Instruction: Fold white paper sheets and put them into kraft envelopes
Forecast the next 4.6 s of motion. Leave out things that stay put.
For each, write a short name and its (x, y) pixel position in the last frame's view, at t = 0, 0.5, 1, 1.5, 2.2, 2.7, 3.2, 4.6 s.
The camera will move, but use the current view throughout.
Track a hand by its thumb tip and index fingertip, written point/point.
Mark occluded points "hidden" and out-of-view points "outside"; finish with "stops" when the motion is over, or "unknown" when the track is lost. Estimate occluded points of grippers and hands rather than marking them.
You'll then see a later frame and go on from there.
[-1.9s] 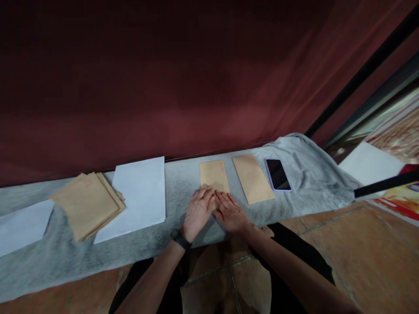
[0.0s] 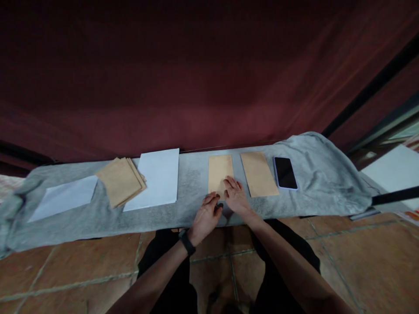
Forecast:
left hand: (219, 206)/(220, 196) (217, 204)/(218, 196) (228, 178)/(229, 170) (231, 189)/(231, 179) (235, 201)/(234, 187) (240, 227)/(238, 203) (236, 237)/(238, 214) (234, 181)/(232, 170)
right hand: (227, 191)/(223, 182) (230, 189)/(229, 178) (227, 194)/(226, 180) (238, 185)/(235, 182) (229, 183)/(224, 179) (222, 178)/(224, 168) (222, 188)/(222, 176) (226, 220)/(219, 205)

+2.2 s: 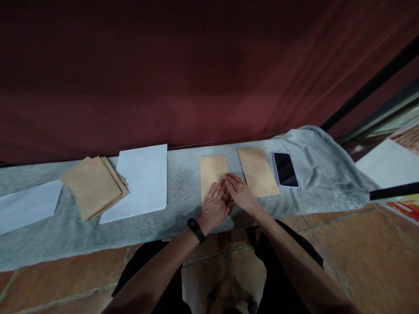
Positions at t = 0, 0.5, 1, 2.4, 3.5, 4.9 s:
kraft envelope: (215, 178) (215, 181) (215, 181) (215, 181) (215, 181) (223, 171)
left hand: (234, 203)/(233, 187) (241, 233)/(238, 205) (237, 244)/(238, 217) (232, 181)/(229, 168) (227, 210)/(230, 196) (228, 206)/(227, 184)
right hand: (227, 184)/(221, 179) (218, 178)/(220, 165) (219, 189)/(218, 176) (225, 226)/(217, 210) (237, 211)/(233, 200) (242, 193)/(243, 193)

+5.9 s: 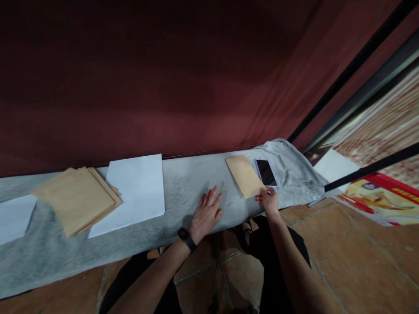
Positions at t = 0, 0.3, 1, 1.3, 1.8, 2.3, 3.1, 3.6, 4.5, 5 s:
white paper sheet: (134, 191) (134, 191) (134, 191) (134, 192) (137, 191) (198, 192) (205, 192) (203, 193) (202, 187) (204, 186)
left hand: (218, 211)/(222, 195) (219, 211)/(223, 198) (183, 196)/(173, 185) (164, 198)/(155, 195) (167, 195)/(166, 195) (227, 205)/(227, 204) (180, 201)/(191, 189) (172, 209)/(189, 194) (186, 203)/(188, 202) (189, 202)/(189, 201)
right hand: (260, 187)/(264, 189) (260, 186)/(266, 190) (261, 189)/(265, 189) (249, 189)/(250, 186) (216, 187)/(215, 186) (216, 190)/(215, 190) (226, 193)/(219, 186) (228, 194)/(219, 189) (223, 194)/(217, 192) (225, 192)/(222, 192)

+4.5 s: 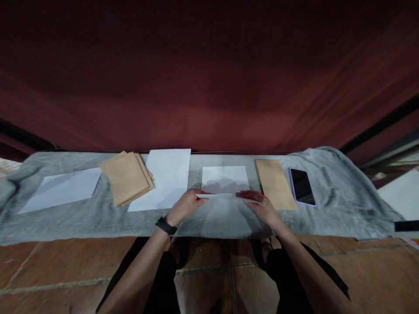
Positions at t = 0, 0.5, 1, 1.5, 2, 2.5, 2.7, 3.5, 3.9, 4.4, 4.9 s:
left hand: (206, 200)/(208, 199) (210, 200)/(210, 198) (208, 191)/(209, 188) (205, 193)/(201, 175) (221, 189)/(223, 177) (224, 186)/(223, 174) (221, 185)/(220, 174) (213, 187)/(208, 176) (224, 192)/(226, 179) (224, 185)/(224, 174) (222, 182)/(220, 171)
right hand: (246, 200)/(240, 196) (248, 197)/(245, 197) (248, 191)/(246, 186) (247, 193)/(247, 183) (234, 183)/(233, 176) (225, 181)/(223, 174) (223, 182)/(223, 175) (234, 184)/(241, 174) (226, 187)/(226, 179) (229, 186)/(228, 177) (231, 182)/(236, 173)

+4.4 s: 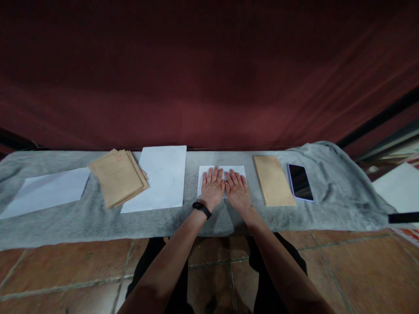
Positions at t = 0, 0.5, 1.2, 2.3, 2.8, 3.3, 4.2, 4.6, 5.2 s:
white paper sheet: (222, 181) (222, 181) (222, 181) (223, 182) (227, 176) (214, 165) (226, 186) stops
left hand: (222, 182)/(222, 171) (220, 179)/(217, 168) (220, 194)/(221, 179) (217, 192)/(210, 179) (231, 194)/(228, 174) (206, 167)/(212, 165) (205, 190)/(206, 181) (203, 190)/(208, 181) (225, 191)/(226, 177)
right hand: (227, 184)/(226, 174) (229, 179)/(234, 169) (224, 190)/(224, 178) (244, 184)/(247, 178) (246, 175)/(243, 175) (246, 174)/(235, 176) (247, 182)/(249, 173) (247, 184)/(249, 174) (225, 183)/(222, 175)

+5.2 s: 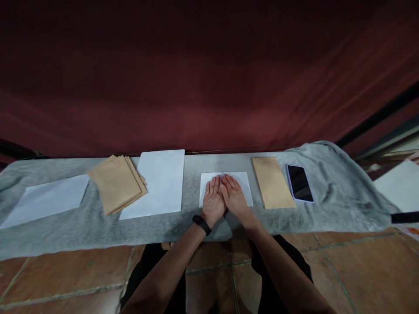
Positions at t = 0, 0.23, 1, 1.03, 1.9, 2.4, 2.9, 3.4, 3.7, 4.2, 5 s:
left hand: (223, 194)/(224, 180) (222, 192)/(223, 178) (213, 187)/(206, 176) (213, 187)/(205, 176) (231, 194)/(230, 181) (231, 199)/(232, 185) (236, 217)/(231, 195) (229, 211)/(223, 195) (230, 195)/(230, 184) (232, 186)/(232, 176) (246, 194)/(249, 184)
right hand: (223, 186)/(220, 178) (222, 184)/(221, 177) (231, 186)/(238, 174) (231, 186)/(238, 174) (236, 189)/(238, 178) (232, 193)/(232, 182) (232, 195)/(232, 181) (231, 195)/(232, 181) (233, 193)/(232, 181) (231, 199)/(232, 187) (220, 220)/(221, 206)

